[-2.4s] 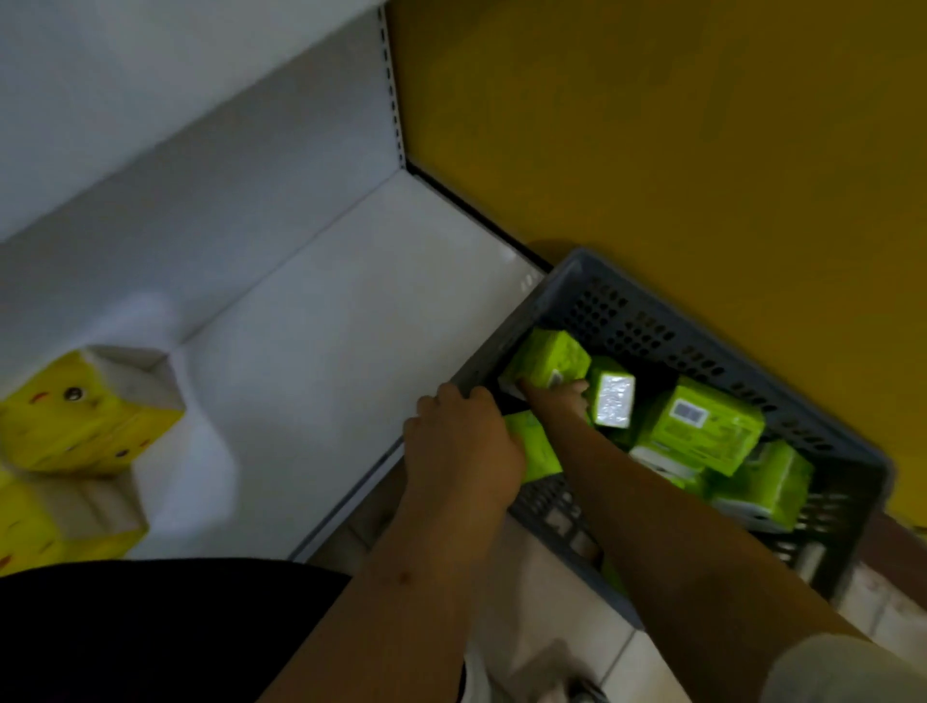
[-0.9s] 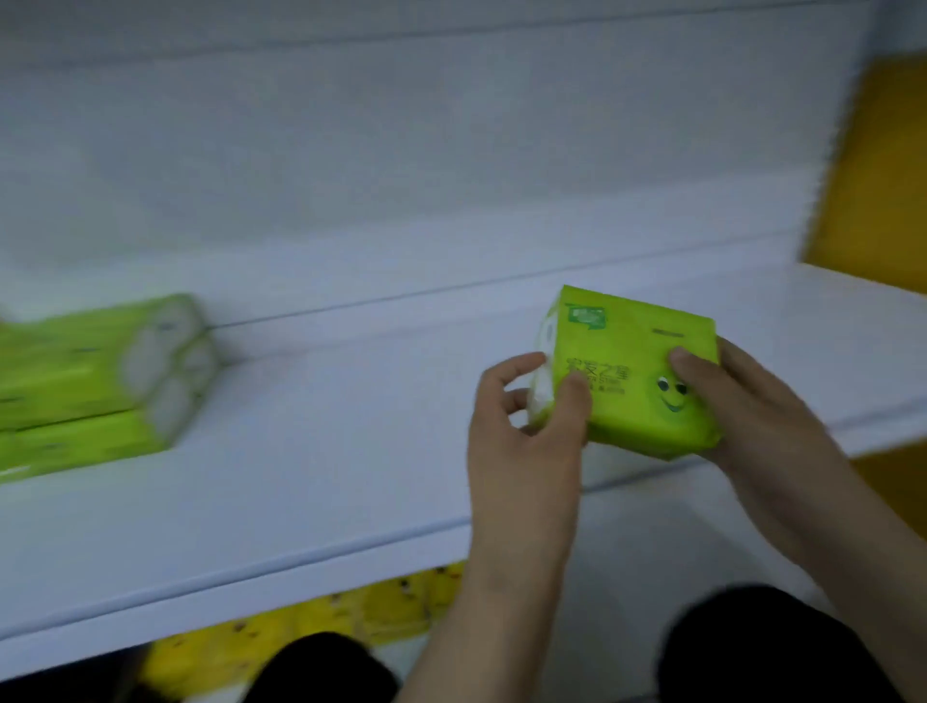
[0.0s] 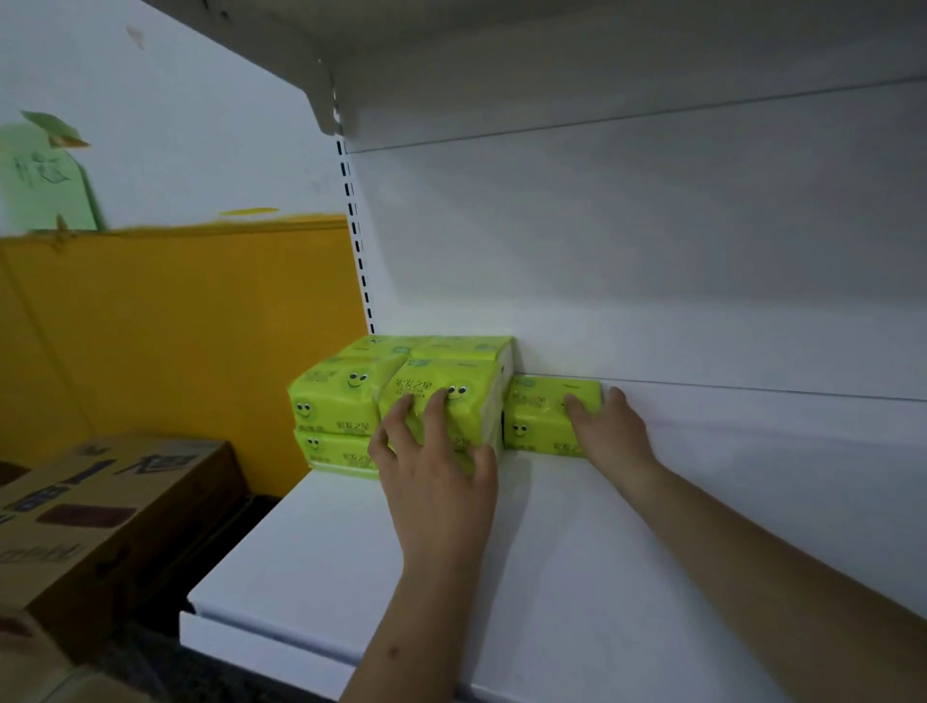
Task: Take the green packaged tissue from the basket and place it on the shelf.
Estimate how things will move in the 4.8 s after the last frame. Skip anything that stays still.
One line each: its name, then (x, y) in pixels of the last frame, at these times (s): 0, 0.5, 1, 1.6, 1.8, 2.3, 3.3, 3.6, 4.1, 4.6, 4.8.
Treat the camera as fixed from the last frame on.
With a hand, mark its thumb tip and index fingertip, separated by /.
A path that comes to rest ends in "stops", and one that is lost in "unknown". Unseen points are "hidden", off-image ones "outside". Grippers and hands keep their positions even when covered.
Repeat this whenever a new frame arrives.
green tissue pack: (552, 415) (575, 411) stops
green tissue pack: hidden hidden hidden hidden hidden hidden (798, 542) (573, 463) (568, 472) stops
left hand: (475, 449)/(445, 396) outside unknown
right hand: (563, 397)/(597, 401) outside unknown

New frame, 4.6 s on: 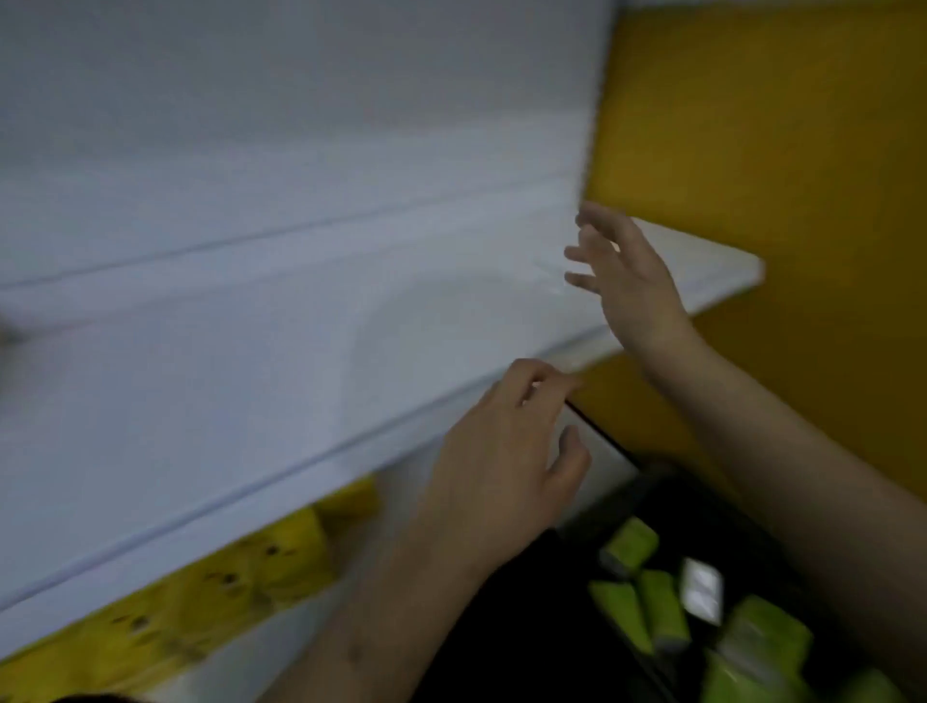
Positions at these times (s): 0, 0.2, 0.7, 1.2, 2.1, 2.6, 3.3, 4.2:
green tissue pack: outside outside outside outside (593, 320) outside outside outside
left hand: (577, 423)/(583, 374) (756, 501)/(754, 476) (738, 628)/(732, 614) (732, 617)/(723, 606) (508, 300)/(494, 275) outside outside (457, 339)/(455, 285)
right hand: (583, 230)/(577, 209) (770, 377)/(765, 368) outside outside (609, 315)/(603, 271) outside outside (367, 105)/(373, 75)

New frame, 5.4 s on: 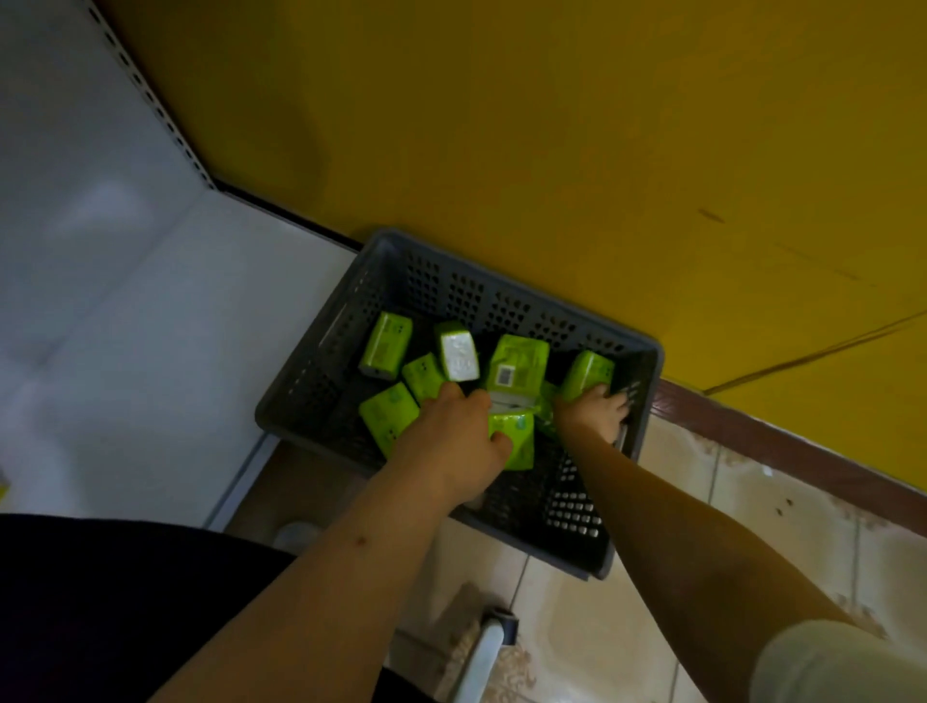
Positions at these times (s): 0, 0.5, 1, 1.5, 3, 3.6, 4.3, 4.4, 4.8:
green tissue pack: (587, 378) (559, 355) (173, 197) hidden hidden hidden hidden hidden hidden
green tissue pack: (513, 441) (513, 441) (513, 441) (513, 441) (513, 441) (513, 441) (495, 441) (494, 453) (452, 422)
left hand: (501, 429)/(485, 402) (487, 382)/(462, 360) outside unknown
right hand: (561, 397)/(605, 391) (545, 378)/(579, 364) (283, 348)/(188, 155) unknown

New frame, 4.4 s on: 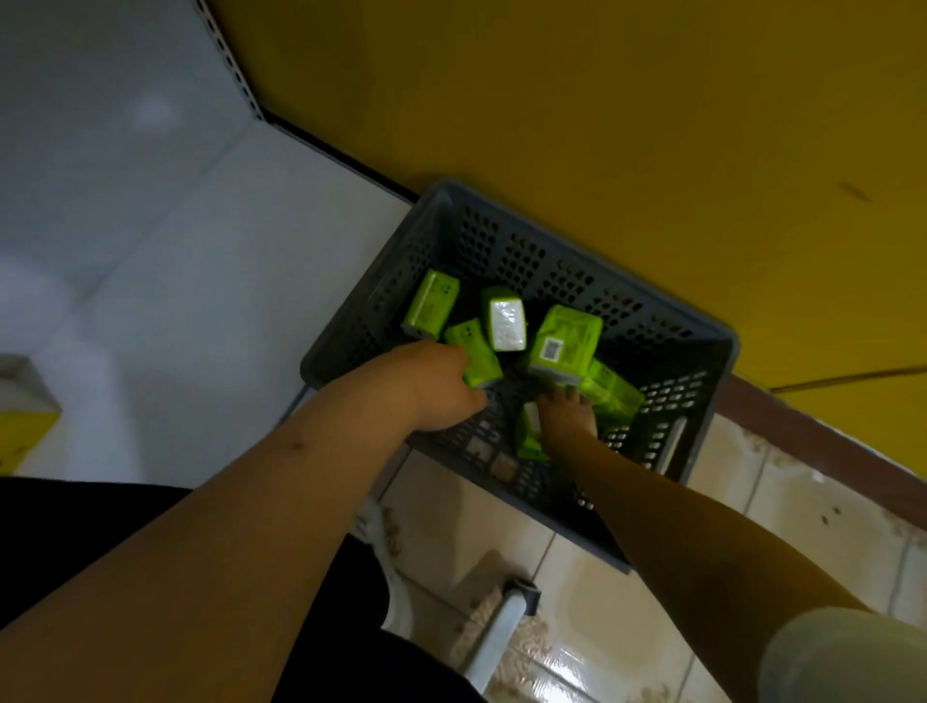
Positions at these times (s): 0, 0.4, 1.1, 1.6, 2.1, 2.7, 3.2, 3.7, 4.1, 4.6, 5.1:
green tissue pack: (536, 431) (504, 398) hidden hidden hidden hidden hidden hidden hidden hidden hidden
left hand: (482, 392)/(463, 375) (469, 358)/(444, 326) unknown
right hand: (545, 416)/(544, 391) (508, 400)/(532, 370) unknown

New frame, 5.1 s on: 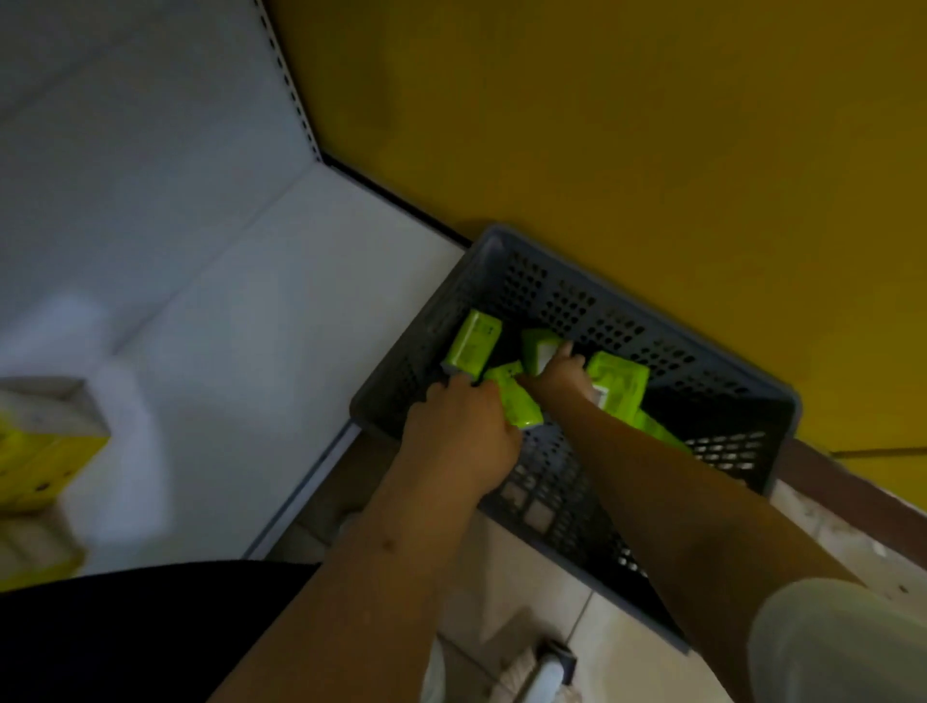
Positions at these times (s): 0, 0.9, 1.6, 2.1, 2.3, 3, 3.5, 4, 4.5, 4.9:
green tissue pack: (543, 352) (540, 316) hidden hidden hidden hidden hidden hidden hidden hidden
green tissue pack: (514, 396) (514, 396) (514, 396) (514, 396) (514, 396) (514, 396) (514, 396) (507, 391) (508, 381) (525, 304)
left hand: (507, 419)/(488, 396) (479, 202)/(434, 178) unknown
right hand: (515, 372)/(575, 343) (573, 358)/(585, 279) unknown

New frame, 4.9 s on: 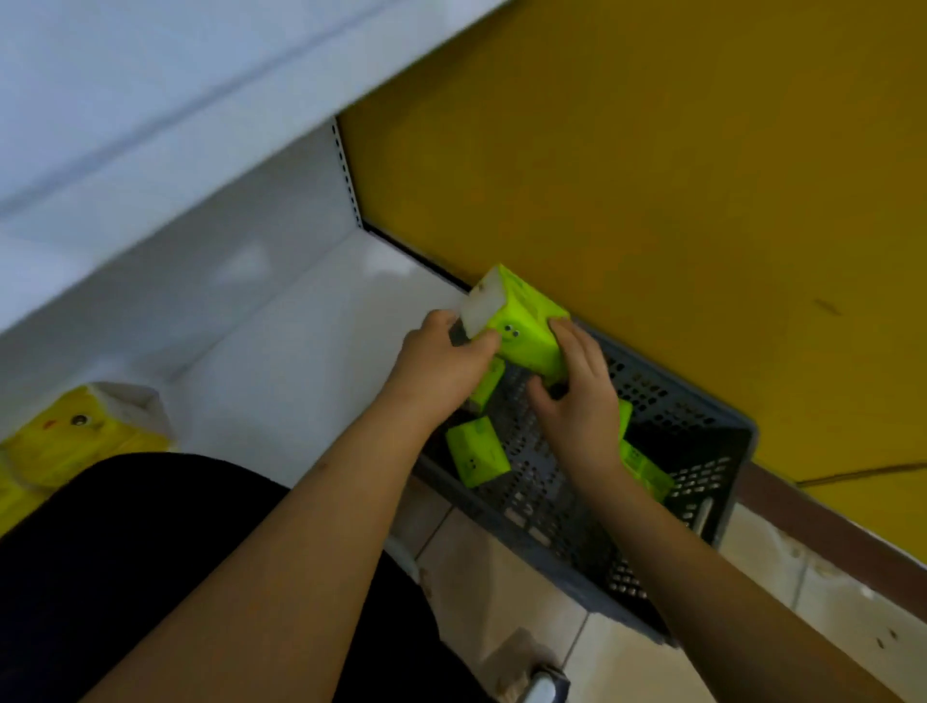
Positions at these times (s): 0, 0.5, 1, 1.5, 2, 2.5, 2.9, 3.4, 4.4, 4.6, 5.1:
green tissue pack: (516, 320) (334, 149) hidden hidden hidden hidden hidden hidden hidden hidden hidden
green tissue pack: (477, 451) (477, 451) (477, 451) (477, 451) (477, 451) (477, 451) (477, 451) (479, 449) (527, 362) (552, 299) hidden
left hand: (503, 327)/(466, 316) (143, 88)/(155, 158) unknown
right hand: (534, 372)/(555, 318) (385, 328)/(467, 99) unknown

